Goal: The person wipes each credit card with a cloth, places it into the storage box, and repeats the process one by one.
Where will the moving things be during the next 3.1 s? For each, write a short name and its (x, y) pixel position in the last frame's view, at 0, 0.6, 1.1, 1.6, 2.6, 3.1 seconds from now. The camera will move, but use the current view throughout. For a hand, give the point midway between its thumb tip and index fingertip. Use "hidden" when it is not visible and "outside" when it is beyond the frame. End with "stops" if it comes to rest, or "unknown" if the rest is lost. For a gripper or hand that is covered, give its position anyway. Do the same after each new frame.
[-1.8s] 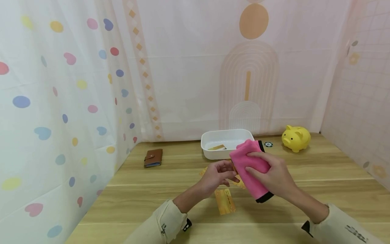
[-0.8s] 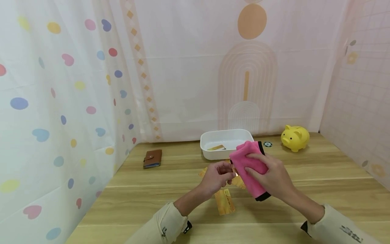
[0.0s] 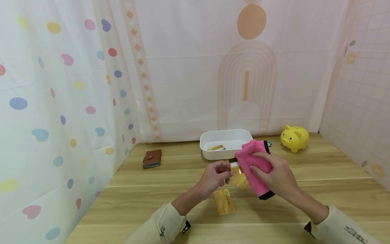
pink cloth with black trim: (255, 169) (259, 167) (260, 166) (260, 165) (265, 165) (264, 166)
yellow credit card: (235, 167) (236, 165) (236, 164) (235, 163) (229, 150) (221, 147)
left hand: (223, 172) (221, 170) (219, 169) (216, 168) (211, 156) (205, 149)
right hand: (243, 161) (246, 160) (247, 158) (247, 157) stops

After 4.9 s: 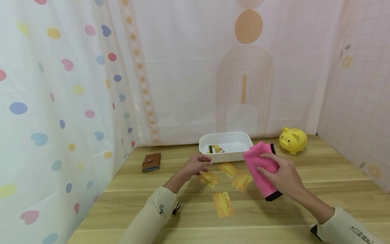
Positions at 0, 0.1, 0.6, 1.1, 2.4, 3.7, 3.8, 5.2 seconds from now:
left hand: (203, 161) (202, 163) (200, 170) (196, 174) (195, 176) (194, 177) (194, 177) (197, 174)

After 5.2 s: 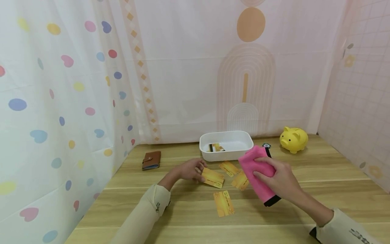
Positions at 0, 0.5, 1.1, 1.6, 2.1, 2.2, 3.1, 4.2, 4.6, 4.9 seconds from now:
pink cloth with black trim: (259, 175) (258, 176) (255, 177) (252, 178) (252, 179) (251, 180) (251, 177) (255, 175) (257, 175) (260, 174)
yellow credit card: (213, 178) (218, 173) (227, 171) (229, 170) (231, 172) (231, 172) hidden (235, 170) stops
left hand: (197, 173) (201, 169) (210, 169) (216, 168) (224, 168) (224, 168) (225, 168) (223, 168) stops
right hand: (245, 167) (244, 168) (240, 168) (238, 170) (237, 172) (236, 171) (238, 170) (244, 168) (245, 166) (247, 166)

